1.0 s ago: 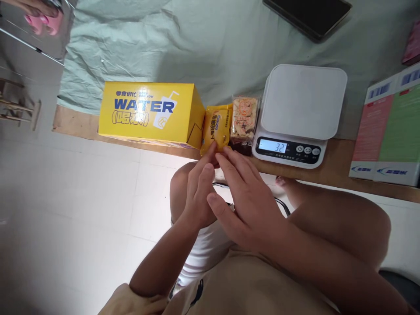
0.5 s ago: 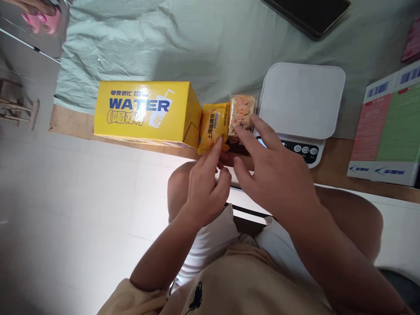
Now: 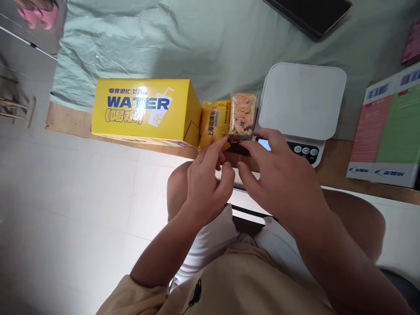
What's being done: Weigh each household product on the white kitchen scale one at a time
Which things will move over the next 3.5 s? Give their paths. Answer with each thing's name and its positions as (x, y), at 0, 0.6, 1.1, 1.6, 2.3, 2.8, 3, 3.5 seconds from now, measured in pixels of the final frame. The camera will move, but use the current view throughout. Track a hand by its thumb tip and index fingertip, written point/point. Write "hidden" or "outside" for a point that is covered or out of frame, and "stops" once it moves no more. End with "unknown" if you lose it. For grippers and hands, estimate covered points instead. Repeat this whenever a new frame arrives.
left hand: (224, 163)/(226, 138) (200, 163)/(203, 165) (191, 144)/(140, 110) unknown
right hand: (244, 161)/(243, 146) (245, 157)/(246, 158) (244, 157)/(247, 159) (244, 157)/(247, 157) (244, 157)/(244, 153) (241, 159)/(241, 153) (242, 160)/(241, 153) (259, 152)/(254, 141)

